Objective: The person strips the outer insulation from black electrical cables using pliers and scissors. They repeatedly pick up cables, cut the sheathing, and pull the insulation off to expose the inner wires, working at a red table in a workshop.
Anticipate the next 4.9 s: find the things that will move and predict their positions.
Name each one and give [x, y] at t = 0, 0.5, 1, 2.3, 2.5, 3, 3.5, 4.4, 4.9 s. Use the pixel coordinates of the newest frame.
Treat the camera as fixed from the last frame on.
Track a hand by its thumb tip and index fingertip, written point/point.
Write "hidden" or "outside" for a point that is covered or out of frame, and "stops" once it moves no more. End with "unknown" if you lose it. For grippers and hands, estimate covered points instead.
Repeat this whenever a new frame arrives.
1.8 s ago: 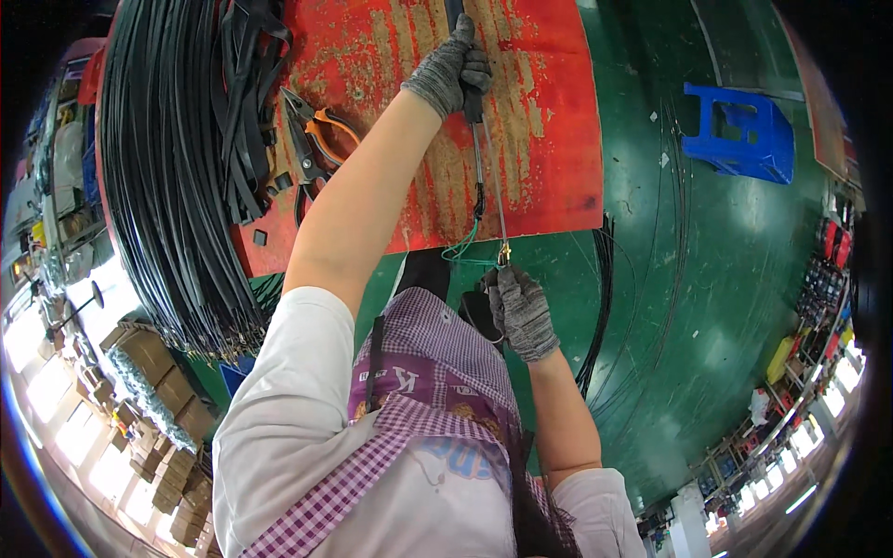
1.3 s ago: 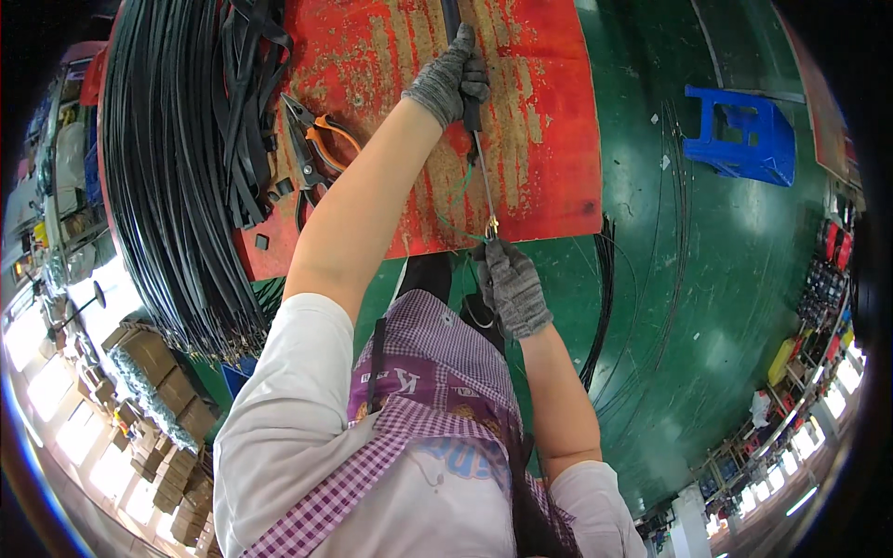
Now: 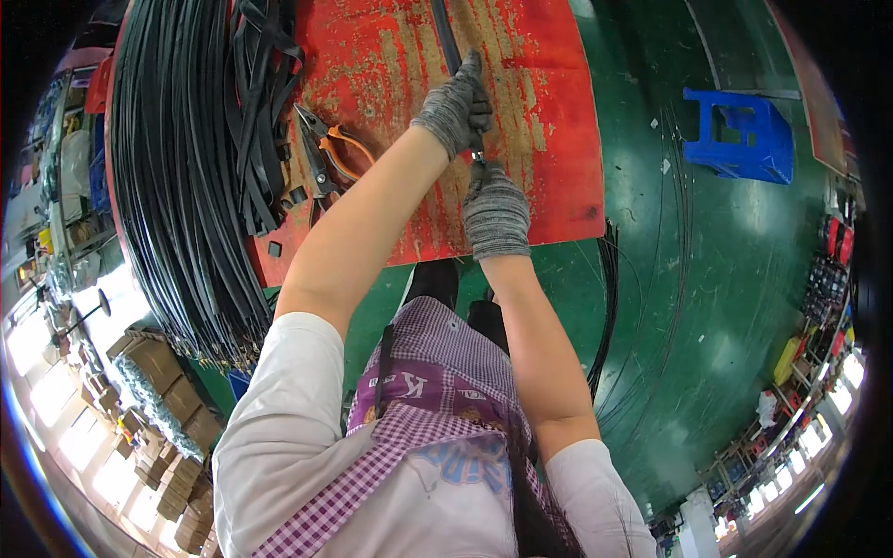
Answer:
orange-handled pliers: [329, 138] [329, 138] [329, 138] [329, 138] [329, 138] [329, 138] [323, 136] [484, 236] [478, 195]
long black cable sleeve: [449, 49] [460, 47] [475, 53] [449, 33] [468, 38] [448, 26] [429, 16] [467, 72] [462, 69]
thin black cable with brass terminals: [477, 158] [488, 249] [489, 249] [479, 262] [478, 258] [477, 268] [453, 299] [467, 236] [470, 240]
left hand: [471, 54]/[469, 83] [475, 57]/[475, 91] [492, 47]/[503, 68] [471, 46]/[486, 63] [500, 76]/[505, 95] [475, 68]/[490, 95] [454, 146]/[477, 145] [483, 180]/[488, 152] [482, 185]/[481, 150]
right hand: [472, 174]/[477, 184] [481, 158]/[470, 176] [500, 159]/[484, 179] [482, 176]/[471, 194] [477, 158]/[483, 159] [484, 189]/[476, 200] [347, 147]/[369, 126] [507, 258]/[485, 240] [492, 215]/[478, 216]

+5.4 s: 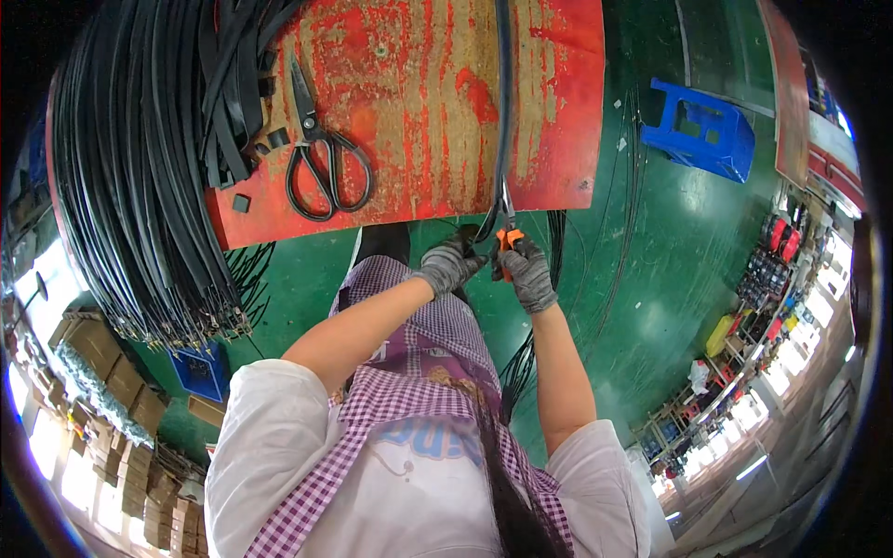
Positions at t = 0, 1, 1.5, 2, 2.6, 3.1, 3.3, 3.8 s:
orange-handled pliers: [508, 232] [506, 198] [507, 206] [507, 206] [504, 195] [501, 185] [494, 192] [502, 194]
long black cable sleeve: [505, 91] [510, 119] [512, 120] [508, 110] outside outside [502, 28] [512, 81]
thin black cable with brass terminals: [484, 233] [483, 207] [474, 246] [471, 244] [447, 234] [450, 238] [438, 229] [442, 239]
left hand: [475, 256]/[474, 239] [490, 239]/[480, 235] [471, 296]/[462, 296] [474, 301]/[465, 303] [448, 303]/[444, 299] [455, 298]/[447, 290] [438, 303]/[437, 302] [428, 294]/[420, 287]
right hand: [502, 250]/[501, 238] [499, 196]/[500, 198] [496, 202]/[497, 203] [497, 203]/[497, 209] [490, 191]/[491, 201] [488, 190]/[489, 197] [483, 191]/[481, 203] [490, 190]/[483, 201]

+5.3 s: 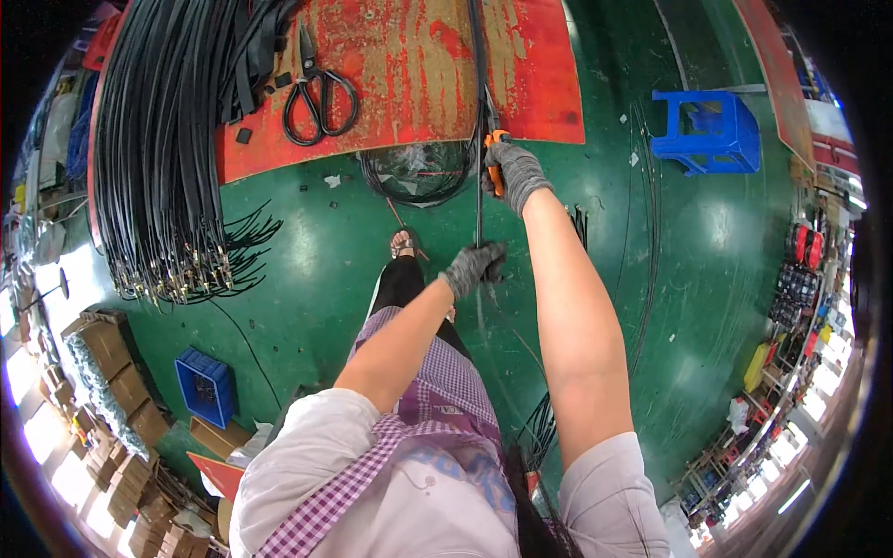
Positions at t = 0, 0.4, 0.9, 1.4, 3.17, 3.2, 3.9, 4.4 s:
thin black cable with brass terminals: [480, 223] [477, 219] [486, 222] [475, 227] [474, 204] [473, 205] [474, 183] [476, 170]
left hand: [502, 248]/[501, 256] [489, 258]/[486, 265] [502, 251]/[498, 254] [482, 281]/[479, 283] [474, 252]/[471, 252] [469, 257]/[465, 256] [470, 220]/[464, 218] [487, 203]/[482, 194]

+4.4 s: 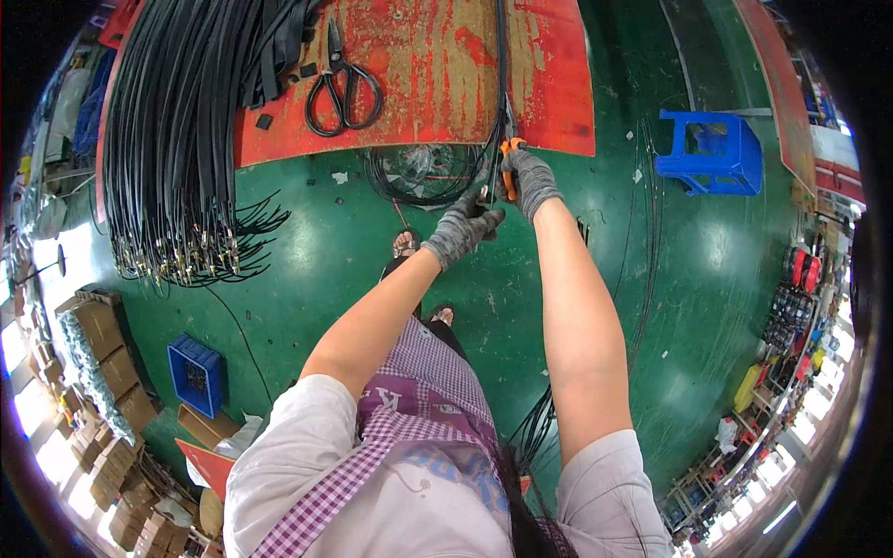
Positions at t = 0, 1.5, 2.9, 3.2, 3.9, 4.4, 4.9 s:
orange-handled pliers: [511, 145] [518, 97] [503, 47] [506, 50] [487, 63] [498, 71] [494, 64]
long black cable sleeve: [502, 52] outside outside outside outside outside outside
thin black cable with brass terminals: [488, 174] [498, 89] [482, 38] [479, 49] [468, 74] stops
left hand: [497, 207]/[493, 198] [505, 93]/[503, 98] [469, 54]/[476, 59] [474, 70]/[481, 76] [471, 55]/[471, 63] stops
right hand: [504, 157]/[503, 165] [520, 100]/[513, 114] [489, 53]/[489, 65] [501, 51]/[506, 68] [489, 72]/[488, 82] [497, 80]/[498, 95] [492, 75]/[497, 86]

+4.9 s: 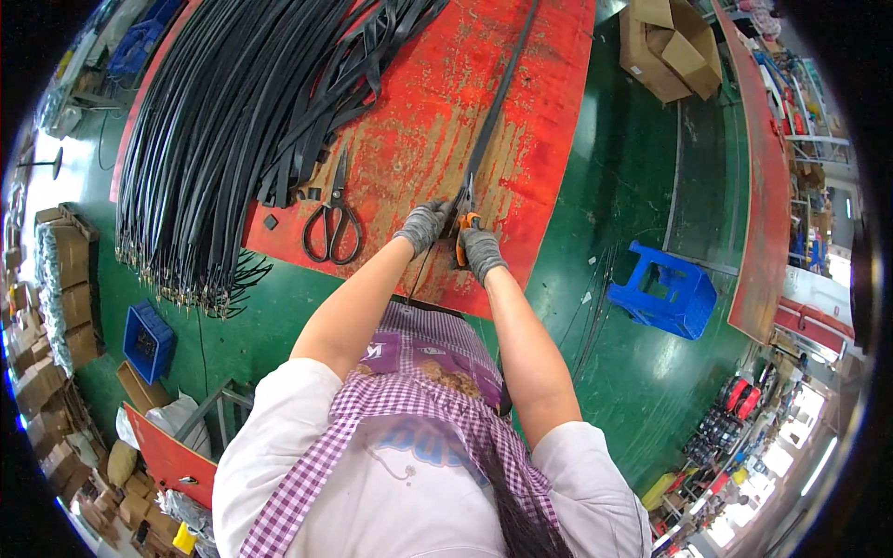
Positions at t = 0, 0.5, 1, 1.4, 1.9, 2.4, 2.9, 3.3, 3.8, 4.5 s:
long black cable sleeve: [504, 91] [507, 89] [506, 81] [541, 52] [525, 34] [535, 26] [528, 21] [539, 25] [542, 24] [524, 16]
left hand: [453, 208]/[453, 208] [449, 214]/[448, 215] [453, 232]/[450, 215] [470, 220]/[461, 215] [462, 209]/[459, 205] [459, 201]/[458, 203] stops
right hand: [461, 232]/[463, 239] [459, 237]/[456, 245] [457, 240]/[455, 245] [459, 236]/[454, 244] [456, 238]/[454, 249] [458, 246]/[456, 252] [458, 241]/[456, 249] [458, 247]/[457, 254] [458, 252]/[459, 254] [458, 242]/[456, 248]

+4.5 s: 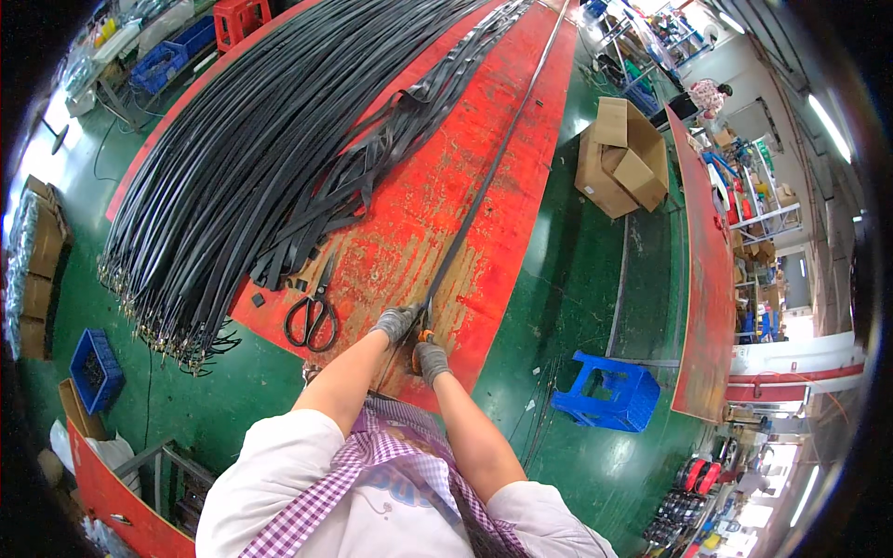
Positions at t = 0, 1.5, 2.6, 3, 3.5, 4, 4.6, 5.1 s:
orange-handled pliers: [426, 336] [409, 281] stops
large black scissors: [315, 303] [331, 302] [397, 373] stops
long black cable sleeve: [500, 156] [467, 245] stops
thin black cable with brass terminals: [410, 333] [411, 364] [364, 401] [362, 409] [371, 419] [373, 416] [373, 410] [375, 407]
left hand: [422, 312]/[421, 319] [382, 419]/[387, 417] [344, 434]/[344, 426] [347, 432]/[348, 423] [366, 431]/[368, 428] [366, 436]/[368, 428] [366, 425]/[366, 421] [370, 428]/[367, 418]
right hand: [418, 349]/[416, 354] [320, 330]/[350, 308] [383, 376]/[386, 375] [382, 377]/[392, 374] [383, 377]/[387, 383] [386, 381]/[393, 378] [385, 377]/[387, 382] [386, 377]/[386, 382]

